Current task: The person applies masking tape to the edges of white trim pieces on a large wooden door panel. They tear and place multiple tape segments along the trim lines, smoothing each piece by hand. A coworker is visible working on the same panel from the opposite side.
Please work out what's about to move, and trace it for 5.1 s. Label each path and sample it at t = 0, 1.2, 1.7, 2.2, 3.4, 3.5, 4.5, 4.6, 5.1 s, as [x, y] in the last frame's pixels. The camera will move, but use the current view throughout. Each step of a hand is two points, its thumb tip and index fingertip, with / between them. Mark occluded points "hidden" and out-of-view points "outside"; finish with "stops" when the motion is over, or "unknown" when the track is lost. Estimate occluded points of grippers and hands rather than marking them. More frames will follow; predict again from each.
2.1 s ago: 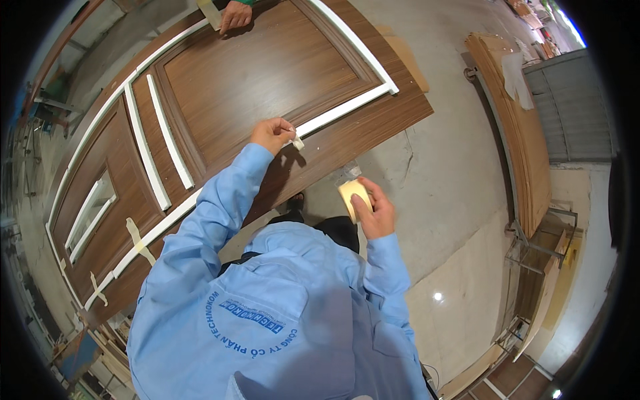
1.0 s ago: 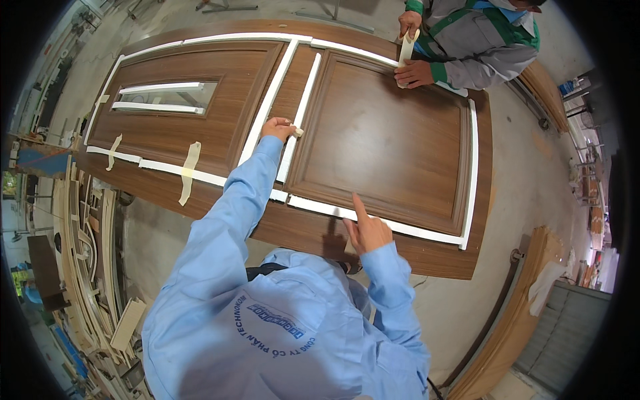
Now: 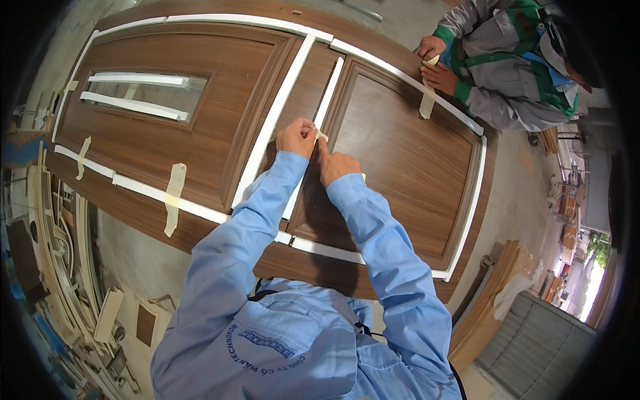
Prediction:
roll of masking tape: [360, 179] [341, 192] [375, 262] [397, 297] [426, 316] [426, 316] [422, 302] stops
left hand: [313, 130]/[309, 126] [308, 128]/[304, 126] [332, 139]/[306, 106] [395, 283]/[400, 279] [401, 317]/[406, 321] [400, 316]/[405, 321] [400, 306]/[406, 307] [402, 312]/[405, 308] [418, 304]/[423, 287]
right hand: [327, 161]/[321, 136] [335, 165]/[327, 138] [375, 236]/[379, 215] [392, 309]/[427, 282] [425, 331]/[437, 330] [425, 331]/[437, 330] [424, 315]/[430, 318] [420, 318]/[427, 320] [403, 314]/[416, 312]

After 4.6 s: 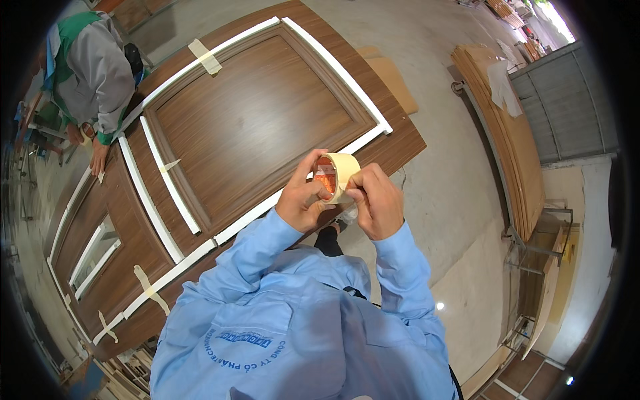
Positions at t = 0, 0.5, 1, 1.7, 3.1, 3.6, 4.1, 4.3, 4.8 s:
roll of masking tape: [336, 178] [351, 173] [328, 198] [323, 236] [321, 221] [305, 223] [323, 259] [349, 271] [391, 274]
strip of masking tape: hidden hidden hidden [297, 191] [286, 169] [283, 170] [287, 173] stops
left hand: [336, 204]/[329, 199] [329, 183]/[326, 164] [310, 175]/[305, 177] [284, 164]/[283, 166] [312, 198]/[310, 195] [305, 199]/[305, 197] [303, 200]/[306, 196] [302, 201]/[319, 184] [310, 211]/[330, 182]
right hand: [350, 191]/[357, 185] [341, 205]/[350, 190] [318, 222]/[333, 215] [322, 236]/[323, 231] [316, 200]/[320, 202] [307, 200]/[307, 203] [317, 231]/[316, 236] [340, 246]/[341, 251] [396, 255]/[394, 254]

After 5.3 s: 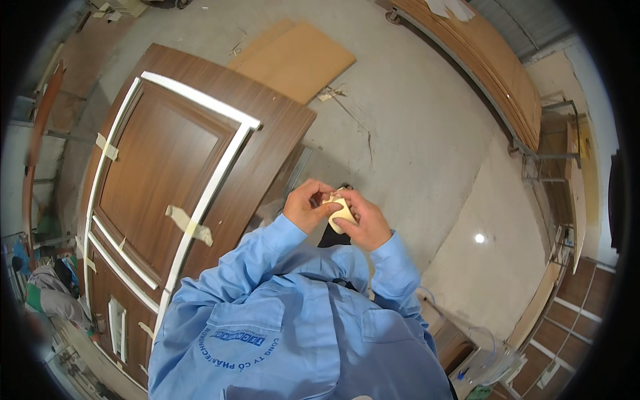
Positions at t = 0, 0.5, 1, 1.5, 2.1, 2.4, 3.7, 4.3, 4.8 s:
roll of masking tape: [340, 214] [385, 123] [298, 50] [289, 44] [251, 50] [232, 51] [206, 69] [215, 71] [227, 69]
strip of masking tape: hidden hidden [289, 49] [269, 56] [229, 80] [216, 84] [187, 99] [194, 103] [198, 102]
white trim piece: [202, 97] [202, 97] [202, 97] [202, 97] [202, 97] [202, 97] [180, 80] [178, 94] [175, 92]
left hand: [337, 204]/[334, 194] [372, 118]/[366, 120] [281, 53]/[280, 55] [248, 64]/[248, 65] [207, 108]/[209, 111] [199, 118]/[202, 121] [210, 95]/[181, 105] [211, 107]/[188, 101] [211, 108]/[187, 101]
right hand: [336, 221]/[338, 195] [383, 145]/[387, 101] [302, 62]/[286, 39] [295, 46]/[267, 47] [256, 50]/[233, 57] [235, 52]/[213, 61] [204, 72]/[194, 77] [209, 76]/[197, 78] [216, 76]/[212, 76]

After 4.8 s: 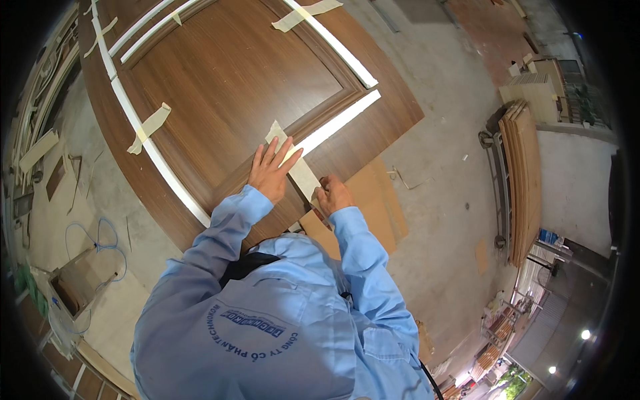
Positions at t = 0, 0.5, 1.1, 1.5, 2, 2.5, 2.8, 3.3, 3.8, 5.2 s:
roll of masking tape: [320, 205] [318, 205] [319, 220] [359, 259] [436, 267] [439, 197] [430, 174] [434, 177] [365, 212] [148, 315]
strip of masking tape: [293, 160] [285, 149] [286, 153] [286, 156] [289, 156] [293, 161] stops
white trim piece: [301, 149] [292, 159] stops
left hand: [278, 174]/[299, 149] [312, 182]/[318, 178] [308, 183]/[311, 179] [306, 194]/[320, 172] [330, 155]/[337, 135] [405, 178]/[399, 164] [426, 174]/[413, 164] [427, 164]/[423, 158] [365, 190]/[363, 169] [118, 301]/[119, 301]
right hand: [317, 190]/[325, 182] [318, 187]/[319, 183] [319, 195]/[321, 199] [356, 236]/[357, 240] [452, 255]/[448, 250] [444, 186]/[441, 182] [437, 165]/[432, 159] [440, 165]/[437, 141] [359, 226]/[371, 183] [155, 324]/[136, 296]

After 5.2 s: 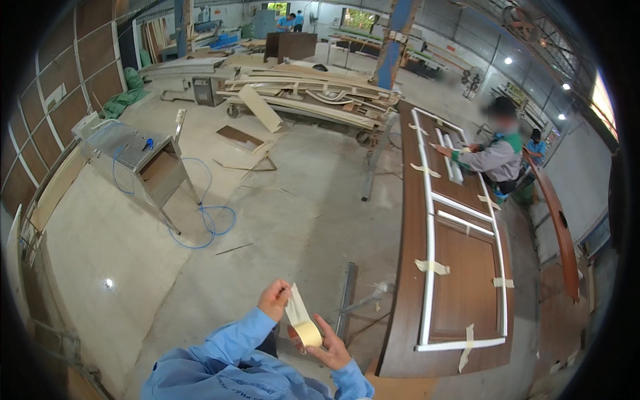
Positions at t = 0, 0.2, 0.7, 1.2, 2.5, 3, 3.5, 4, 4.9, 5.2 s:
roll of masking tape: [306, 336] [278, 282] [358, 241] [439, 216] [460, 246] [459, 247] [454, 251] [453, 254] [448, 256] [444, 269]
long strip of masking tape: [296, 304] [275, 262] [356, 209] [436, 194] [461, 222] [459, 227] stops
left hand: [290, 293]/[291, 294] [266, 256]/[267, 256] [359, 190]/[359, 191] [434, 178]/[434, 181] [461, 208]/[462, 204] [450, 232]/[462, 229] [455, 233]/[467, 230] [461, 243]/[461, 245] [459, 242]/[459, 243] [460, 243]/[466, 244]
right hand: [305, 348]/[317, 316] [274, 293]/[290, 267] [354, 236]/[366, 227] [438, 218]/[449, 215] [464, 240]/[465, 249] [463, 241]/[463, 249] [461, 248]/[461, 253] [459, 249]/[460, 257] [457, 252]/[458, 262] [452, 265]/[458, 275]

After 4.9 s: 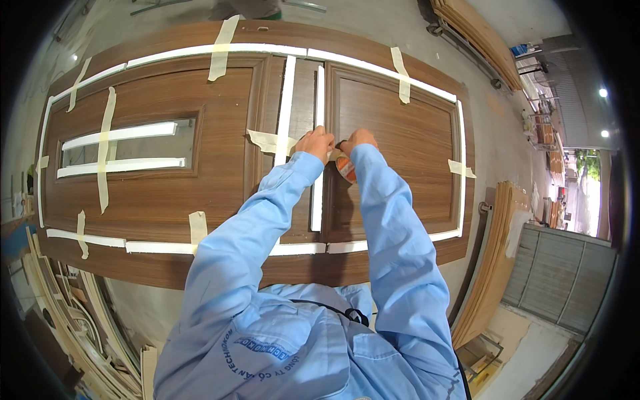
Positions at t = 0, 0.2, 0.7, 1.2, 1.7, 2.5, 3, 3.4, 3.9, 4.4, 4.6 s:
roll of masking tape: [347, 168] [381, 192] [340, 185] [343, 182] [342, 182] [375, 289] [389, 320] [366, 328] [223, 379] [146, 359] [116, 340]
left hand: [329, 147]/[329, 148] [328, 144]/[330, 130] [258, 125]/[246, 118] [248, 132]/[242, 131] [262, 146]/[250, 124] [335, 243]/[332, 251] [361, 292]/[361, 291] [313, 324]/[312, 324] [210, 361]/[215, 362] [136, 370]/[141, 365] [110, 350]/[112, 343]
right hand: [340, 149]/[351, 145] [374, 173]/[380, 157] [343, 173]/[336, 146] [343, 173]/[337, 147] [342, 175]/[337, 146] [376, 278]/[377, 259] [388, 315]/[385, 301] [360, 331]/[349, 322] [228, 380]/[211, 373] [143, 358]/[133, 351] [117, 340]/[106, 332]

